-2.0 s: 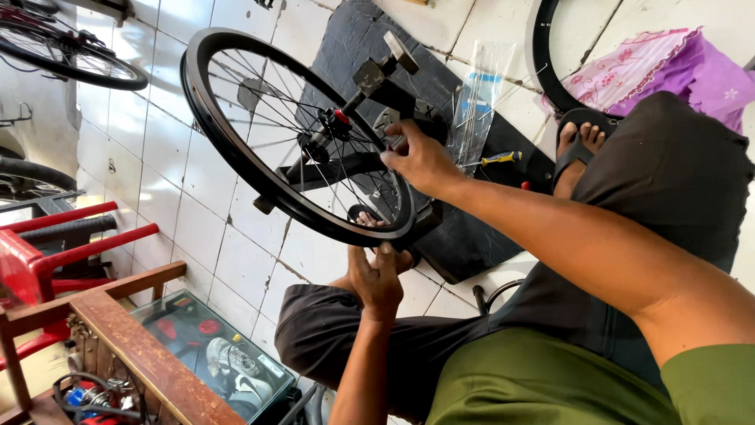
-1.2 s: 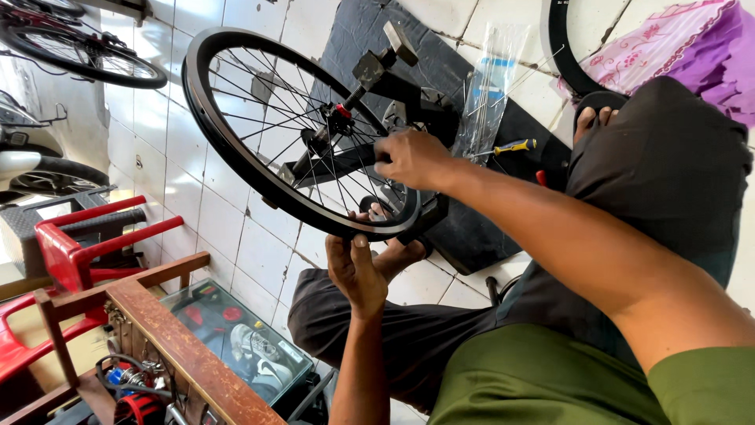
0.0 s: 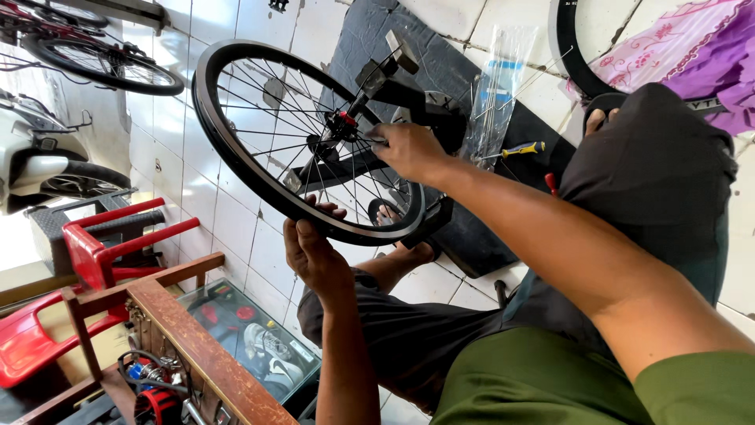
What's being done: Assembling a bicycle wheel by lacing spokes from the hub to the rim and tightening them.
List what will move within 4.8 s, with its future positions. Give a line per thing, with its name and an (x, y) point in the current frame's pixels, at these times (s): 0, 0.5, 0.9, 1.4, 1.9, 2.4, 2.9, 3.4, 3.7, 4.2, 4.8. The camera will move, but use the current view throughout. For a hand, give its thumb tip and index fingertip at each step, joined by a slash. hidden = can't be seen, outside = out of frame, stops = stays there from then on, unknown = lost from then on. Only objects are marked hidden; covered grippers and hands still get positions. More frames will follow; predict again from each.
small red spoke wrench: (376, 139) (384, 152) (389, 159) (395, 169) (396, 169) (398, 167) (400, 161) (395, 181) (393, 192) stops
left hand: (301, 222)/(311, 199) (310, 226)/(320, 203) (313, 231)/(322, 206) (335, 240)/(341, 221) (330, 263)/(338, 229) (388, 242)/(386, 218) (378, 243)/(371, 220) (394, 240)/(399, 225) (401, 232)/(399, 219) (400, 233)/(399, 219) (408, 235)/(399, 213)
right hand: (373, 152)/(369, 142) (377, 156)/(376, 149) (385, 160)/(383, 158) (392, 166)/(391, 161) (394, 165)/(391, 159) (395, 165)/(393, 158) (398, 158)/(401, 155) (395, 175)/(395, 175) (396, 186)/(387, 182) stops

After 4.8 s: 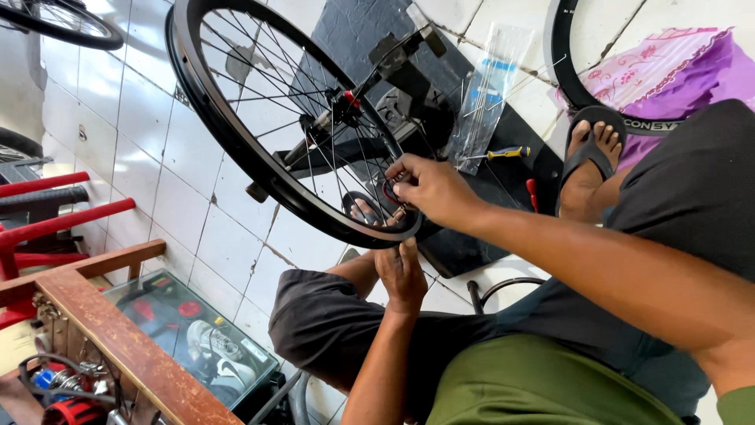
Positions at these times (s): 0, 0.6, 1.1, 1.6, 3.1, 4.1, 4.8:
black spoked bicycle wheel: (323, 120) (326, 124) (328, 126) (321, 136) (325, 128) (327, 120) (321, 125)
left hand: (410, 238)/(398, 213) (409, 238)/(402, 215) (411, 237)/(398, 213) (406, 237)/(400, 217) (408, 227)/(396, 202) (419, 219)/(402, 197) (407, 229)/(394, 206)
right hand: (399, 188)/(390, 179) (395, 187)/(391, 178) (397, 188)/(396, 173) (395, 166)/(399, 153) (374, 187)/(391, 195) (385, 183)/(385, 174) (375, 196)/(400, 189)

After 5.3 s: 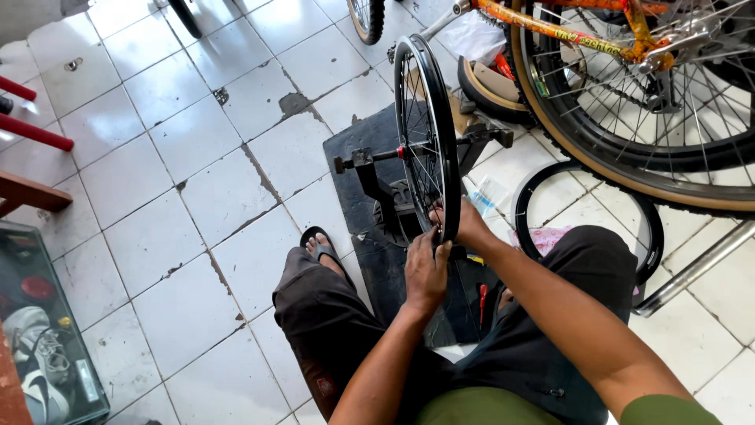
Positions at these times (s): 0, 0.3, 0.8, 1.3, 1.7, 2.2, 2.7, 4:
left hand: (447, 240)/(436, 226) (450, 242)/(432, 224) (446, 243)/(437, 234) (442, 246)/(429, 232) (440, 244)/(433, 226) (447, 246)/(439, 227) (441, 248)/(429, 226) (436, 207)/(427, 207)
right hand: (423, 215)/(432, 213) (432, 216)/(440, 220) (431, 211)/(430, 214) (431, 212)/(433, 216) (436, 209)/(436, 219) (428, 213)/(432, 212) (440, 212)/(440, 221) (430, 215)/(440, 223)

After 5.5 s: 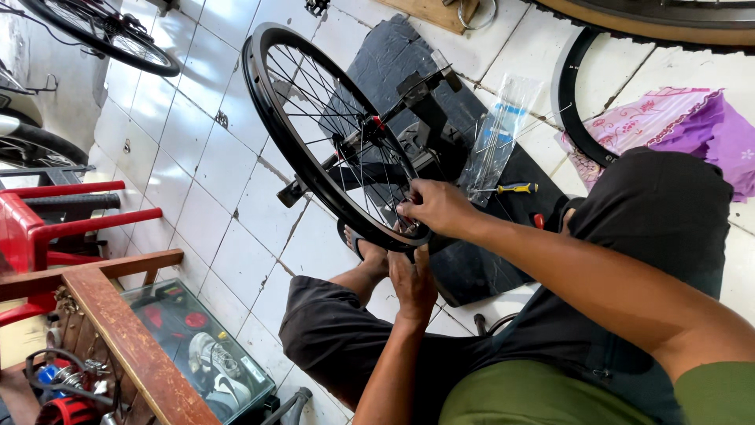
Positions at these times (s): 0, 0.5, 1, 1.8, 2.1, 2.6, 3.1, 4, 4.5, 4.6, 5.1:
small red spoke wrench: (410, 202) (406, 205) (405, 207) (407, 211) (405, 204) (406, 212) (405, 212) (405, 213) (407, 176) (406, 175) (405, 169)
left hand: (422, 241)/(414, 222) (424, 239)/(413, 219) (423, 241)/(412, 219) (421, 243)/(403, 220) (426, 241)/(410, 219) (425, 241)/(412, 221) (426, 242)/(416, 223) (423, 243)/(410, 225) (421, 244)/(406, 222) (411, 245)/(401, 221) (320, 146)/(320, 137)
right hand: (396, 211)/(413, 208) (397, 201)/(403, 199) (398, 202)/(408, 204) (396, 205)/(409, 211) (395, 207)/(403, 193) (398, 200)/(409, 207) (397, 203)/(409, 203) (394, 203)/(412, 206) (407, 171)/(412, 183) (408, 166)/(413, 182) (403, 154)/(411, 163)

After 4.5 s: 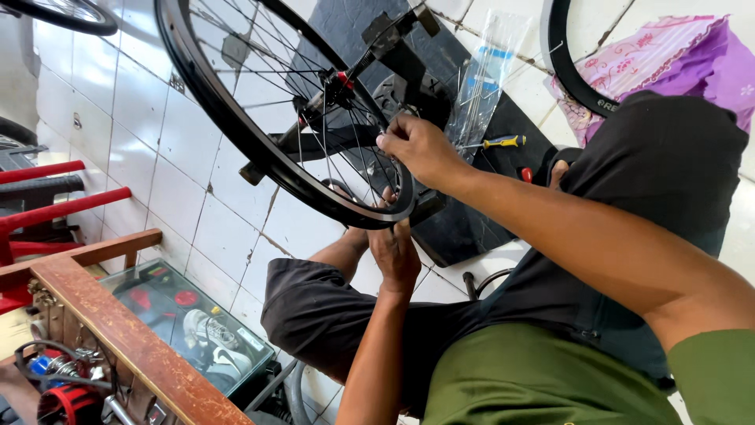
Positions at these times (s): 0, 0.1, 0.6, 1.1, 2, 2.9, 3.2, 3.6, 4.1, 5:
black spoked bicycle wheel: (314, 100) (313, 102) (298, 110) (288, 116) (286, 117) (282, 124) (284, 116) (289, 108) (297, 106) (311, 103)
small red spoke wrench: (385, 142) (384, 140) (380, 137) hidden hidden hidden (302, 112) (336, 98) (355, 122) (398, 173)
left hand: (406, 215)/(388, 192) (394, 218)/(383, 192) (279, 116)/(276, 106) (265, 88)/(256, 86) (280, 90)/(266, 87) (276, 109)/(269, 102) (294, 117)/(285, 111) (316, 131)/(240, 74) (345, 146)/(290, 107) (326, 147)/(361, 152)
right hand: (384, 136)/(392, 149) (385, 130)/(392, 148) (377, 118)/(388, 129) (307, 95)/(314, 112) (302, 91)/(316, 105) (296, 102)/(306, 109) (301, 103)/(307, 108) (332, 89)/(339, 96) (357, 118)/(356, 123) (389, 169)/(392, 172)

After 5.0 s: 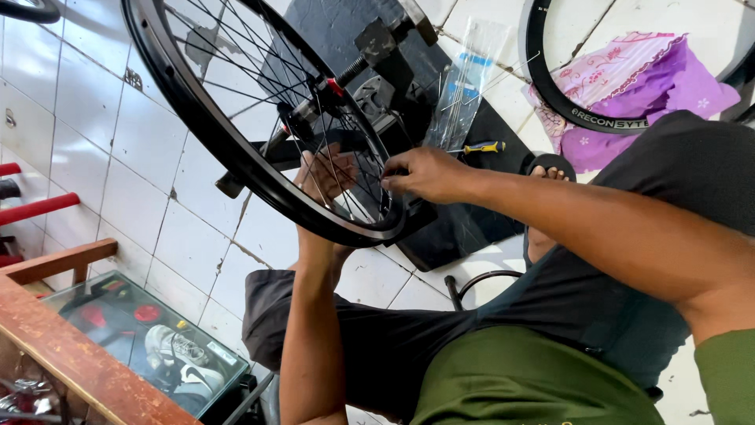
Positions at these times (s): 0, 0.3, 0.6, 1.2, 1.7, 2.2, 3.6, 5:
small red spoke wrench: (388, 181) (386, 177) (452, 148) (433, 155) (414, 161) (389, 189) (377, 196) (380, 145)
left hand: (313, 153)/(348, 158) (336, 173)/(356, 164) (390, 197)/(388, 185) (389, 188)/(392, 195) (363, 173)/(376, 169) (363, 165)/(364, 165) (372, 185)/(375, 181) (392, 202)/(389, 202)
right hand: (380, 176)/(381, 179) (384, 173)/(385, 179) (441, 153)/(456, 156) (478, 184)/(479, 185) (414, 154)/(413, 149) (386, 175)/(391, 173) (379, 183)/(386, 185) (377, 142)/(389, 141)

